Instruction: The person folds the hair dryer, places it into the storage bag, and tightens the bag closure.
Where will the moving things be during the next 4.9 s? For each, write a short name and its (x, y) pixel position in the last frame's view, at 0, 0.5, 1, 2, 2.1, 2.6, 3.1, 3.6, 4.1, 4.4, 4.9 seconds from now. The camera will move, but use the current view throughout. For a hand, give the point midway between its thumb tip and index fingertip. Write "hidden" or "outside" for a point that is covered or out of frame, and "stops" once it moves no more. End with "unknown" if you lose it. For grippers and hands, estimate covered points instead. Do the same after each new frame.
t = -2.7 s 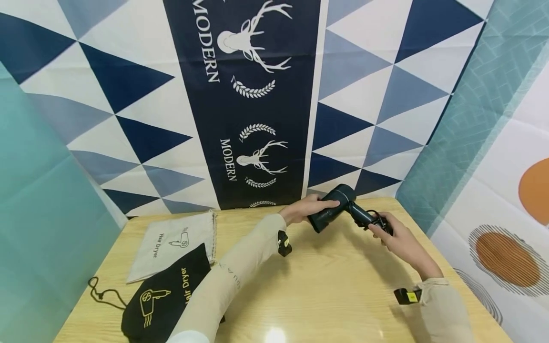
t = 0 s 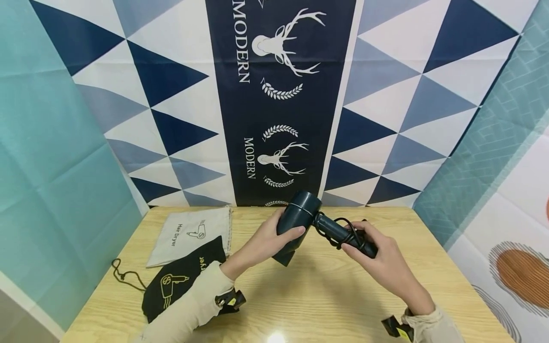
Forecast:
dark teal folding hair dryer: (309, 220) (295, 232) (288, 241) (283, 254) (283, 254) (281, 252) (280, 253) (279, 253) (279, 255) (274, 260) (275, 263)
left hand: (307, 220) (293, 232) (283, 235) (284, 237) (284, 238) (280, 234) (279, 234) (277, 236) (276, 235) (276, 238) (274, 238)
right hand: (353, 235) (342, 245) (335, 254) (325, 263) (325, 263) (324, 260) (325, 260) (325, 263) (321, 264) (315, 271) (313, 274)

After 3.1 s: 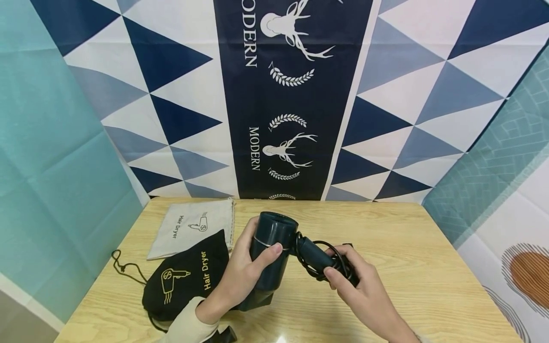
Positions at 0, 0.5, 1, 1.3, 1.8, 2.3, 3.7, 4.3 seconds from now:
dark teal folding hair dryer: (287, 252) (286, 252) (286, 254) (281, 260) (282, 263) (282, 268) (294, 280) (300, 287)
left hand: (287, 232) (285, 234) (284, 233) (284, 237) (281, 237) (282, 235) (287, 242) (293, 253)
right hand: (335, 261) (335, 264) (330, 265) (324, 272) (322, 275) (322, 278) (328, 282) (335, 293)

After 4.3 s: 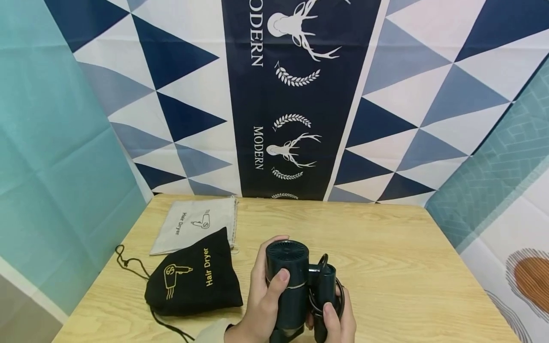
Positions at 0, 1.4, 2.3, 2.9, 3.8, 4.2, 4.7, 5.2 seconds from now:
dark teal folding hair dryer: (301, 286) (265, 248) (273, 245) (285, 242) (289, 242) (290, 243) (295, 239) (300, 235)
light grey drawstring bag: (195, 223) (195, 223) (195, 223) (195, 223) (197, 212) (198, 214) (222, 225) (250, 237)
left hand: (295, 251) (249, 212) (257, 217) (252, 210) (244, 217) (250, 216) unknown
right hand: (337, 292) (304, 277) (317, 284) (329, 278) (334, 278) (334, 278) (338, 273) (343, 267)

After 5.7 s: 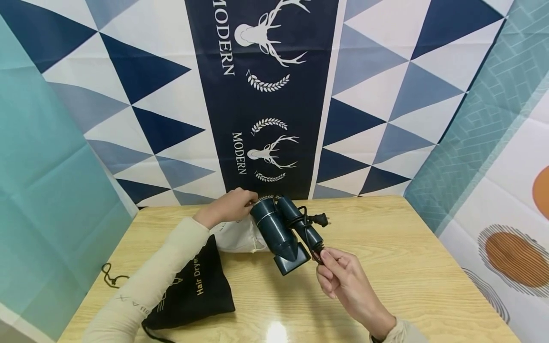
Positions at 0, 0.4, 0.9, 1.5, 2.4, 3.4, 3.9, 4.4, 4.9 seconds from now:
dark teal folding hair dryer: (284, 232) (283, 233) (275, 242) (273, 252) (275, 257) (277, 264) (279, 266) (280, 268) (283, 270)
light grey drawstring bag: (237, 233) (239, 232) (238, 229) (241, 241) (245, 247) (250, 255) (253, 257) (254, 263) (258, 266)
left hand: (263, 207) (262, 200) (265, 199) (276, 211) (279, 221) (288, 227) (293, 228) (290, 234) (297, 233)
right hand: (327, 257) (328, 258) (319, 265) (310, 270) (310, 269) (305, 276) stops

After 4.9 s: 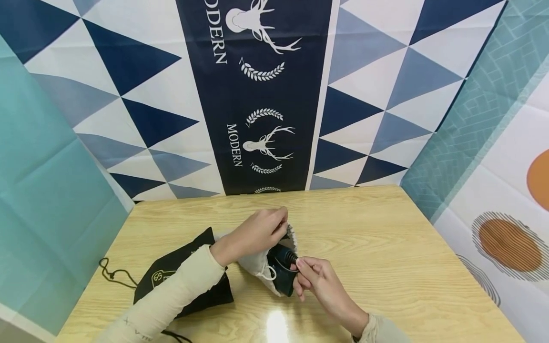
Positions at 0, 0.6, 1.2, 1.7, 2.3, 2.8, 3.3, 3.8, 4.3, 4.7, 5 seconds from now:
dark teal folding hair dryer: (280, 261) (289, 266) (297, 277) hidden hidden hidden hidden hidden hidden hidden hidden
light grey drawstring bag: (256, 258) (260, 246) (267, 240) (271, 243) (270, 244) (278, 240) (276, 241) (277, 242) (275, 241) stops
left hand: (294, 225) (303, 236) (313, 254) (316, 266) (312, 271) (307, 281) (283, 282) (268, 285) (259, 280) (257, 281) (256, 269)
right hand: (301, 265) (303, 263) (315, 262) (318, 264) (315, 263) (327, 264) (327, 261) (330, 264) (332, 241) (327, 263) (331, 267)

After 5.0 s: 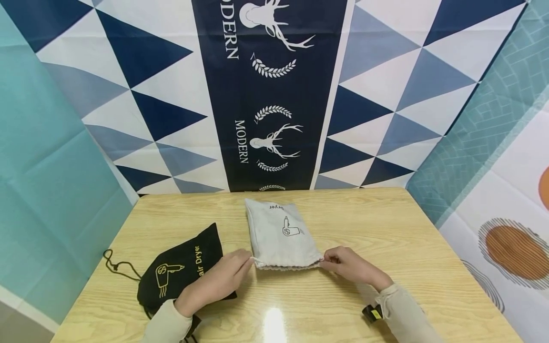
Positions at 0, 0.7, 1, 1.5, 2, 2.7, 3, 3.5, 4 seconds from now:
left hand: (260, 267) (263, 252) (262, 254) (261, 265) (258, 269) (250, 271) (249, 272) (240, 268) (233, 261)
right hand: (335, 268) (337, 237) (340, 236) (329, 263) (336, 267) (346, 266) (349, 265) (352, 261) (357, 258)

